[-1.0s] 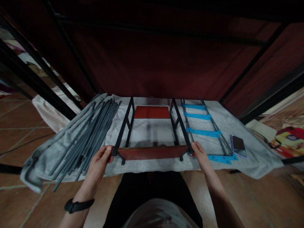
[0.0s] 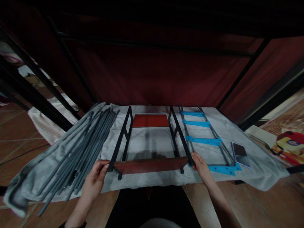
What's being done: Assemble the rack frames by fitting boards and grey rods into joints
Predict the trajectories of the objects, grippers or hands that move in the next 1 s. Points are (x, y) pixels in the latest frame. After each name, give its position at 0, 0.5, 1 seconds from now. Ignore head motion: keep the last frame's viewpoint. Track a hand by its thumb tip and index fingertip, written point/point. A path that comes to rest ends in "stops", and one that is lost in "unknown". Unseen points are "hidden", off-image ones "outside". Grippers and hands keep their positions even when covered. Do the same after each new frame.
left hand: (110, 165)/(110, 165) (107, 168)/(109, 168) (106, 171)/(108, 171)
right hand: (191, 153)/(189, 157) (191, 161)/(190, 159) (189, 156)/(188, 162)

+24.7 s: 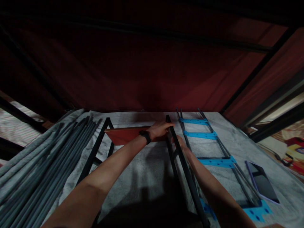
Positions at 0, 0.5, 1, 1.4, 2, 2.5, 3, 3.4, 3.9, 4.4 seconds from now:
black metal rack with red-brown boards: (138, 172) (139, 173) (141, 175) (141, 175) (141, 174) (141, 175) (143, 175) (146, 174) (152, 173) (152, 173)
left hand: (166, 130)/(174, 127) (167, 131)/(173, 121) (161, 132)/(159, 129) (161, 133)/(160, 131) (161, 131)/(160, 128) (160, 130)/(159, 129) (138, 124)/(142, 119) (94, 144)/(98, 144) (98, 169)/(98, 169) unknown

